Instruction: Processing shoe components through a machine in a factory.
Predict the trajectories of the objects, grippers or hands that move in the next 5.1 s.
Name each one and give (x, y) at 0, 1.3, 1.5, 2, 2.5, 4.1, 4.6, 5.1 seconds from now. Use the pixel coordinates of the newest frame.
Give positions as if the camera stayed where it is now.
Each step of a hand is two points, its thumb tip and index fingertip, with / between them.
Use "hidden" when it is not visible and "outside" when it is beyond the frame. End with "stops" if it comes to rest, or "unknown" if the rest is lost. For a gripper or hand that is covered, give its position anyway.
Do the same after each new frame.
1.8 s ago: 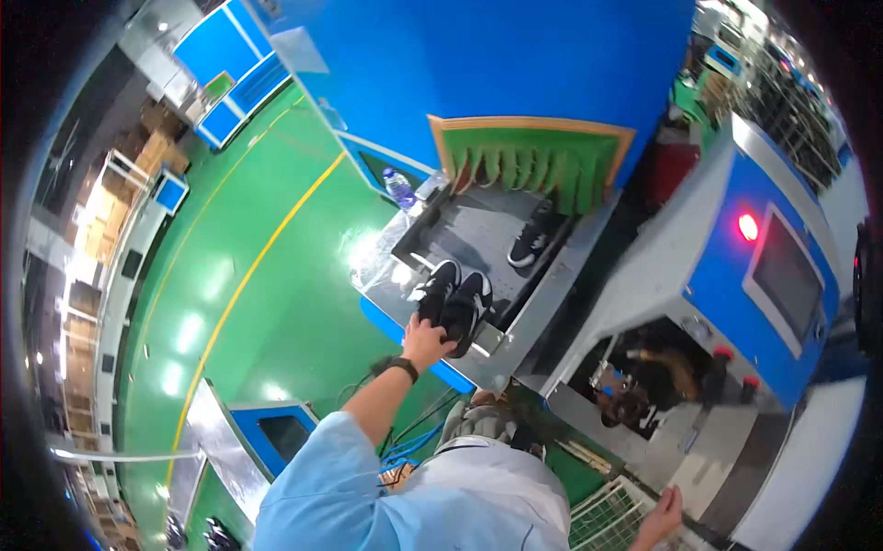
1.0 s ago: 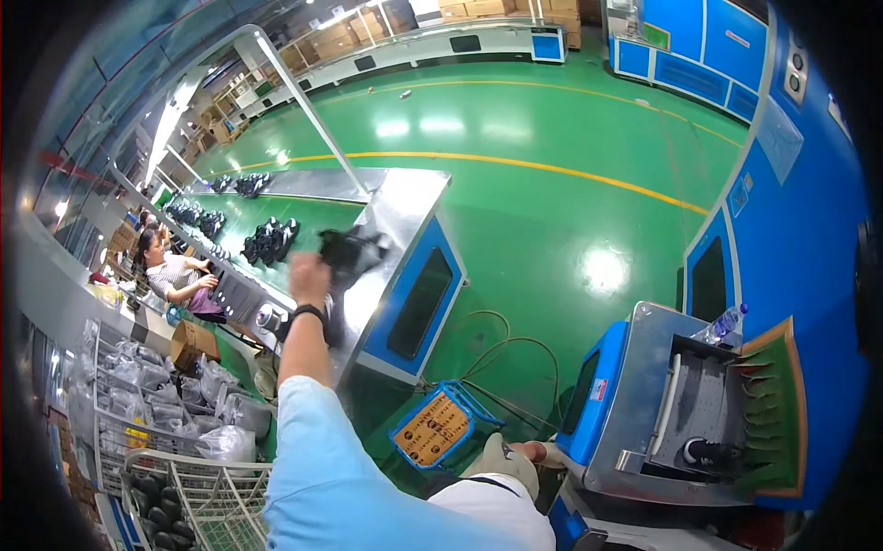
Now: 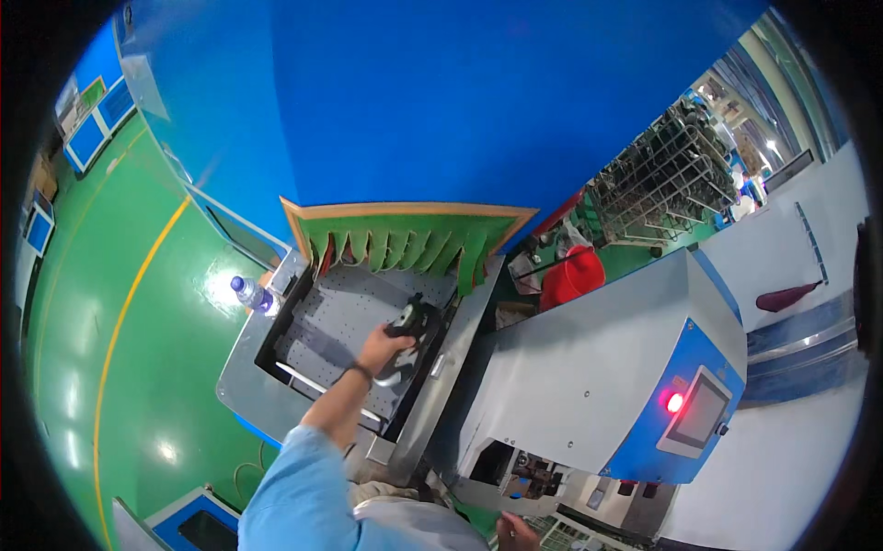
black and white sneaker: (408, 339) (563, 516) (551, 500) (556, 490) (527, 539) outside (312, 429) hidden
gray-green shoe last: hidden hidden hidden hidden (554, 487) outside hidden hidden
left hand: (410, 344)/(402, 333) (511, 532)/(495, 529) (491, 523)/(477, 519) (478, 503)/(466, 499) (520, 514)/(513, 538) outside (320, 464)/(309, 454) (356, 292)/(352, 279)
right hand: (499, 526)/(505, 514) (558, 513)/(593, 482) (543, 495)/(581, 465) (548, 484)/(585, 466) outside/(537, 543) outside (592, 533)/(595, 523) (582, 451)/(613, 432)

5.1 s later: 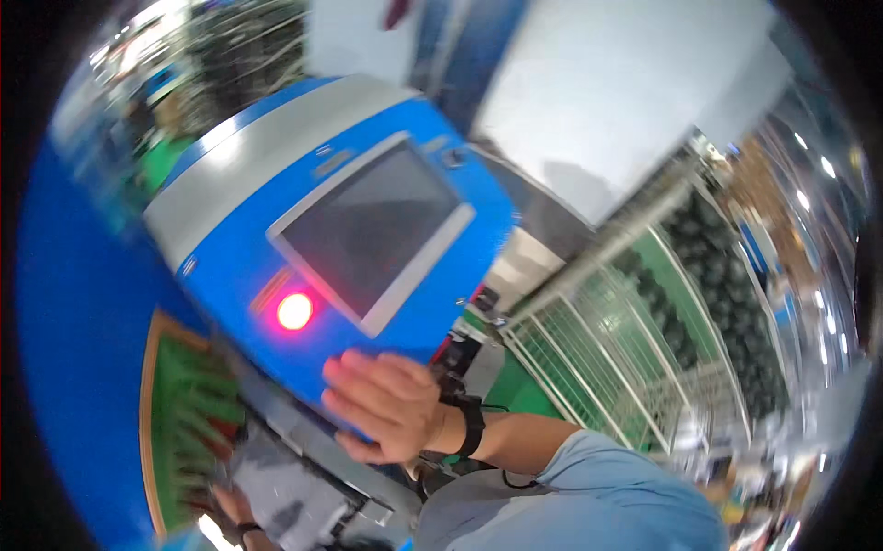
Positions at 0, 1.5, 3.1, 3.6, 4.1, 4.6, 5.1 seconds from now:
black and white sneaker: hidden hidden hidden hidden (423, 477) (528, 477) (542, 448)
left hand: (239, 466)/(229, 463) (234, 418)/(223, 418) (362, 440)/(344, 439) (375, 443)/(358, 439) (397, 463)/(382, 455) (498, 504)/(490, 484) (523, 475)/(508, 465)
right hand: (366, 413)/(352, 374) (365, 417)/(350, 381) (620, 266)/(634, 276) (623, 260)/(641, 264) (620, 291)/(623, 285) (539, 498)/(507, 443) (532, 423)/(504, 441)

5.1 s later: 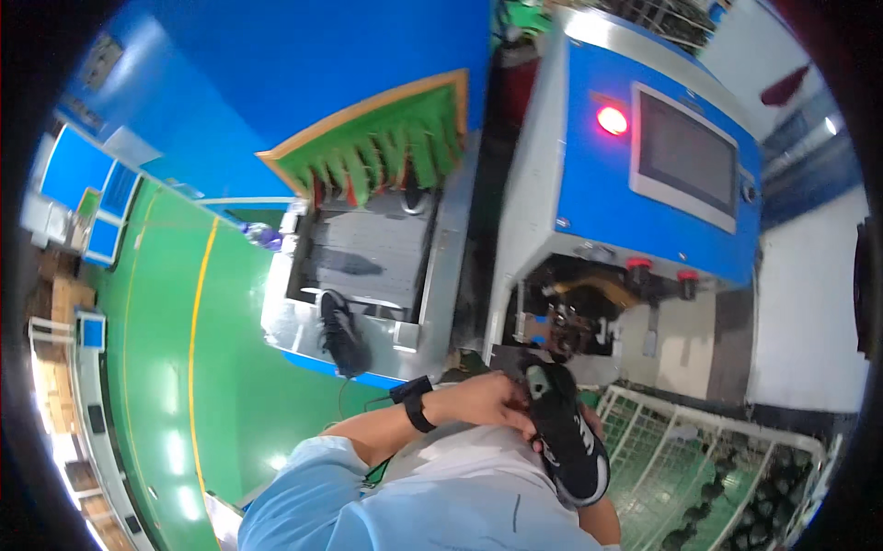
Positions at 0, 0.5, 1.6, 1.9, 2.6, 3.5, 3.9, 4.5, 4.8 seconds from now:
black and white sneaker: (566, 434) (609, 380) (597, 319) (591, 336) (538, 401) (559, 446) (592, 472) (529, 434) (399, 324)
gray-green shoe last: (538, 382) hidden hidden hidden (573, 336) outside outside hidden hidden
left hand: (530, 433)/(529, 416) (536, 382)/(530, 398) (529, 375)/(527, 385) (571, 354)/(572, 328) (530, 368)/(531, 363) (568, 407)/(563, 408) (606, 460)/(594, 452) (506, 433)/(494, 413) (389, 372)/(375, 362)
right hand: (589, 406)/(554, 396) (604, 371)/(637, 328) (577, 333)/(615, 308) (563, 367)/(620, 360) (549, 440)/(574, 410) outside outside outside (618, 424)/(622, 413)

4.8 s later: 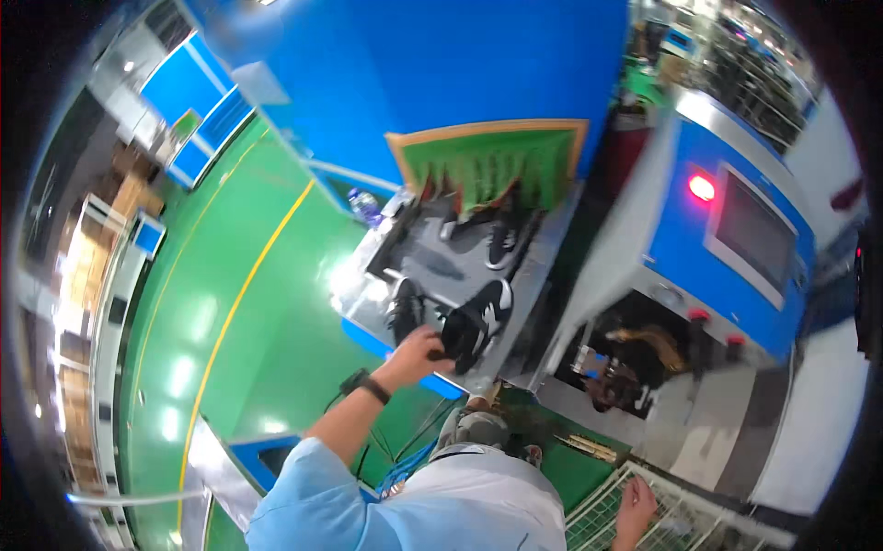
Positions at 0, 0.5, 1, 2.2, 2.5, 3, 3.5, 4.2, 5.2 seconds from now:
black and white sneaker: (406, 311) (366, 355) (224, 545) hidden hidden hidden hidden hidden hidden
black and white sneaker: (476, 324) (396, 349) (238, 549) hidden hidden hidden hidden hidden hidden
black and white sneaker: (505, 240) (505, 240) (505, 240) (492, 250) (553, 352) (605, 449) (649, 411) (642, 387) (539, 428)
left hand: (450, 363)/(440, 349) (394, 385)/(384, 381) outside (480, 247)/(490, 250) (530, 375)/(542, 336) (578, 439)/(567, 439) (580, 406)/(570, 407) (561, 395)/(555, 394) (551, 399)/(548, 407)
right hand: (632, 486)/(638, 478) (601, 413)/(604, 403) (547, 429)/(546, 415) (656, 275)/(680, 246) (540, 358)/(595, 319) (611, 447)/(623, 411) (640, 404)/(675, 368) (624, 387)/(666, 361) (612, 424)/(628, 406)

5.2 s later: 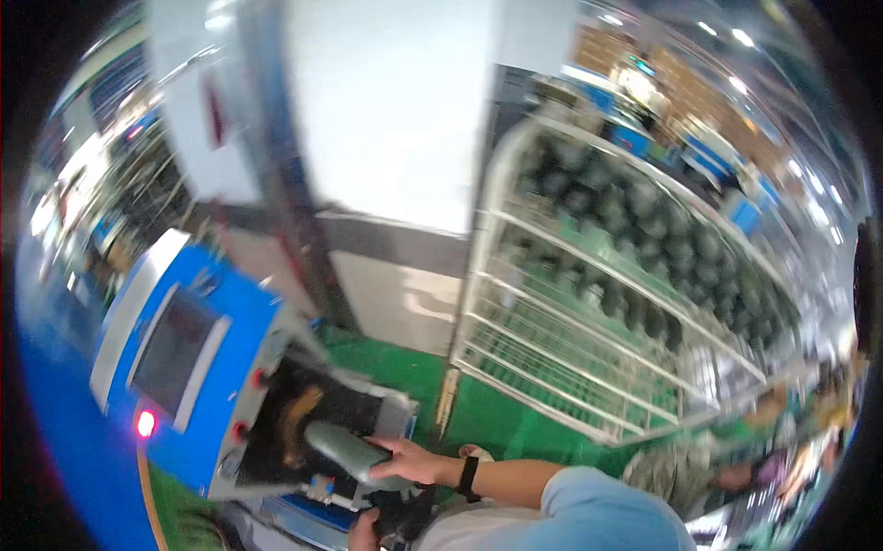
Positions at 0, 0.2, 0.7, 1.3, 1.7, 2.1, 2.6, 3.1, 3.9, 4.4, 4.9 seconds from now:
black and white sneaker: (400, 517) (446, 481) (504, 434) (374, 540) outside stops
black and white sneaker: outside outside outside outside outside outside outside (351, 514) (350, 444) (345, 438) (399, 500)
gray-green shoe last: (348, 452) (496, 377) (693, 361) hidden hidden hidden hidden hidden hidden hidden hidden
gray-green shoe last: hidden hidden hidden hidden hidden hidden outside (342, 527) hidden hidden (363, 445)
left hand: (370, 512)/(383, 506) (427, 485)/(424, 479) (495, 434)/(485, 436) outside outside (265, 549)/outside outside (383, 530)/(355, 510) (369, 487)/(377, 488) (367, 486)/(375, 487) (377, 488)/(412, 490)
right hand: (373, 471)/(362, 442) (512, 418)/(518, 378) (690, 365)/(694, 362) (550, 340)/(546, 334) (276, 445)/(249, 428) (230, 463)/(203, 445) (281, 534)/(238, 502) (350, 486)/(339, 492) (353, 443)/(316, 412) (345, 431)/(316, 398) (445, 492)/(407, 482)

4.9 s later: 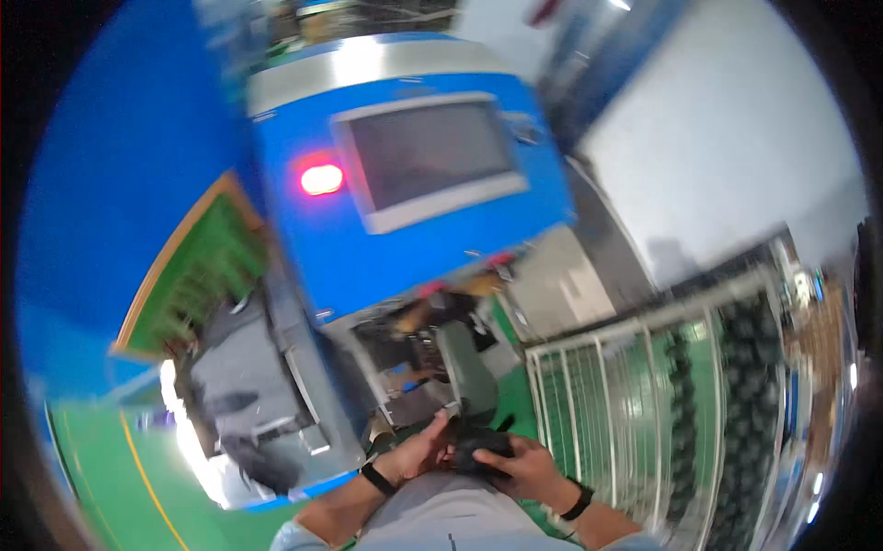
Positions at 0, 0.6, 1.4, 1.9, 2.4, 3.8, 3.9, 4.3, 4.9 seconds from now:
black and white sneaker: (261, 463) (261, 463) (261, 463) (261, 463) (269, 507) hidden hidden hidden hidden
black and white sneaker: (479, 449) (467, 449) (573, 453) (354, 467) (272, 502) hidden hidden hidden hidden
black and white sneaker: (244, 296) (244, 296) (244, 296) (244, 296) (244, 296) (249, 303) (250, 301) (270, 395) (482, 433)
gray-green shoe last: (465, 369) (507, 388) (651, 528) hidden hidden hidden hidden hidden hidden
left hand: (442, 414)/(464, 438) (432, 419)/(437, 421) (550, 423)/(538, 426) (355, 494)/(342, 488) (305, 504)/(299, 509) (271, 315)/(256, 313) (271, 313)/(254, 312) (272, 413)/(284, 391) (462, 439)/(443, 432)
right hand: (497, 465)/(491, 437) (522, 429)/(534, 392) (656, 533)/(659, 534) (620, 413)/(626, 399) (483, 390)/(476, 373) (380, 309)/(387, 264) (381, 314)/(388, 269) (351, 389)/(361, 322) (477, 443)/(459, 373)

